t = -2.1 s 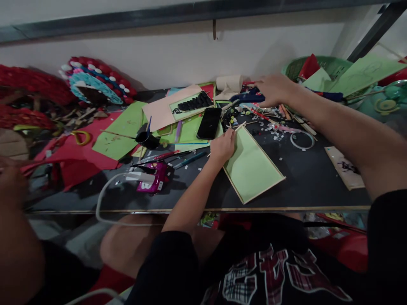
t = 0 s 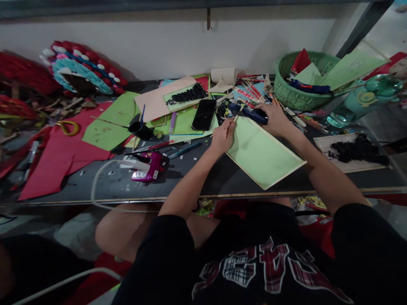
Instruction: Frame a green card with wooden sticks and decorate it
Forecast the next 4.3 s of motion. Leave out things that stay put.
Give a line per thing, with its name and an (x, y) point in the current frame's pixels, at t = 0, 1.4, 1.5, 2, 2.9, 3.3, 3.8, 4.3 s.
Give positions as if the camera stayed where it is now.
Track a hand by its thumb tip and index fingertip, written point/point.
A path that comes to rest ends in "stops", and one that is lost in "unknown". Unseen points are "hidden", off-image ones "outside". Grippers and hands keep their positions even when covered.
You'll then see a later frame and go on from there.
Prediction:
green card with wooden stick frame: (263, 152) (262, 157) (261, 156) (262, 154) (253, 149) (248, 142) (251, 144) (245, 144)
dark blue long-handled cutters: (249, 112) (249, 112) (248, 112) (249, 113) (246, 111) (243, 107) (243, 107) (247, 108)
left hand: (234, 123)/(236, 125) (235, 122)/(237, 126) (234, 121)/(236, 126) (233, 119)/(235, 124) (227, 117)/(229, 122) (222, 115)/(225, 121) (223, 115)/(225, 119) (225, 114)/(225, 113)
right hand: (254, 125)/(249, 110) (251, 121)/(255, 113) (250, 120)/(254, 113) (255, 128)/(249, 113) (253, 122)/(258, 117) (252, 117)/(259, 110) (253, 118)/(255, 111) (258, 124)/(257, 115)

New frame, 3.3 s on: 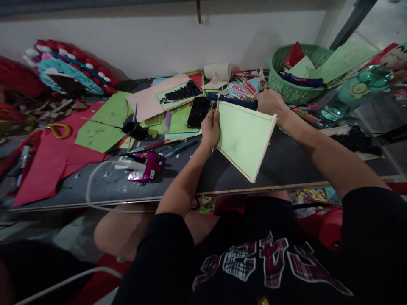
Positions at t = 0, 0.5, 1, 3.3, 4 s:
green card with wooden stick frame: (244, 138) (247, 140) (241, 141) (255, 146) (260, 145)
dark blue long-handled cutters: (237, 103) (237, 103) (241, 103) hidden (259, 114)
left hand: (217, 111)/(220, 118) (217, 112)/(220, 116) (219, 110)/(220, 109) (238, 112)/(234, 122) (241, 109)/(238, 117)
right hand: (247, 113)/(254, 105) (248, 114)/(250, 107) (253, 120)/(252, 111) unknown

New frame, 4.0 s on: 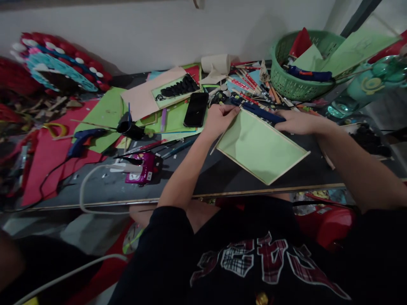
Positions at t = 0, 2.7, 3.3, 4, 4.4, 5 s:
green card with wooden stick frame: (261, 146) (208, 76) (172, 65) (194, 62) (200, 61) (208, 63)
dark blue long-handled cutters: (259, 112) (302, 57) (255, 108) stops
left hand: (241, 107)/(237, 116) (216, 107)/(212, 104) (198, 103)/(195, 102) (205, 112)/(205, 107) (204, 114)/(205, 111) (205, 114)/(207, 116)
right hand: (270, 130)/(268, 125) (273, 92)/(272, 92) (255, 128)/(257, 125) stops

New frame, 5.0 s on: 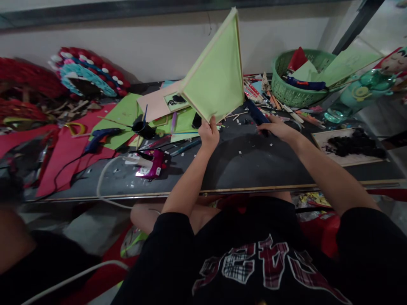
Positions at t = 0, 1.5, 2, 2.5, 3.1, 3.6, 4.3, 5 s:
green card with wooden stick frame: (217, 73) hidden (263, 120) (263, 125) (226, 100) (243, 121) (250, 136) (258, 160)
dark blue long-handled cutters: (256, 114) hidden hidden (263, 99) (272, 102) (265, 122) (274, 111) (278, 109)

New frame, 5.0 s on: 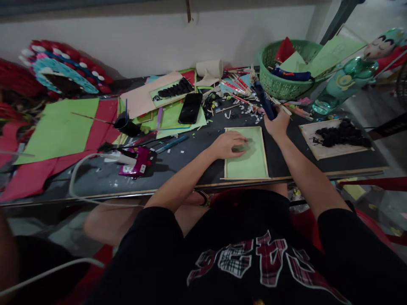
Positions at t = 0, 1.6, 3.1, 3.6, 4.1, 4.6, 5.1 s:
dark blue long-handled cutters: (265, 101) (227, 100) stops
blue hot glue gun: (293, 75) (296, 45) (251, 93) (245, 98) (244, 98) (244, 98) (248, 95)
left hand: (245, 152)/(247, 149) (242, 146)/(248, 141) (248, 101)/(250, 90) (247, 103)/(246, 97) (247, 106)/(250, 98) (247, 106)/(247, 99) (247, 119)/(246, 116)
right hand: (266, 115)/(268, 107) (287, 62)/(290, 55) (252, 109)/(255, 95) (249, 112)/(250, 100) (246, 114)/(249, 102) (247, 115)/(247, 102) (251, 108)/(254, 96)

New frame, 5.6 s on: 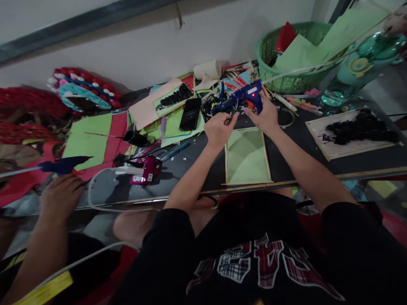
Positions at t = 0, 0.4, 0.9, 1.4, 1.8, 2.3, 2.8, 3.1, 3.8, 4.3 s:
blue hot glue gun: (247, 94) (249, 94) (252, 99) (252, 109) (259, 109) stops
left hand: (239, 113)/(229, 124) (242, 132)/(230, 137) (238, 137)/(230, 142) (238, 135)/(230, 141) (239, 135)/(231, 141) (238, 134)/(229, 142) (235, 133)/(228, 140) (231, 122)/(227, 129) (224, 119)/(222, 124) (219, 124)/(218, 130)
right hand: (242, 107)/(254, 94) (243, 111)/(251, 94) (259, 106)/(259, 99) (257, 116)/(257, 104) (262, 121)/(264, 107) (262, 118)/(265, 105) (265, 116)/(262, 109) (266, 116)/(263, 108) (261, 121)/(265, 105) (260, 119)/(264, 110)

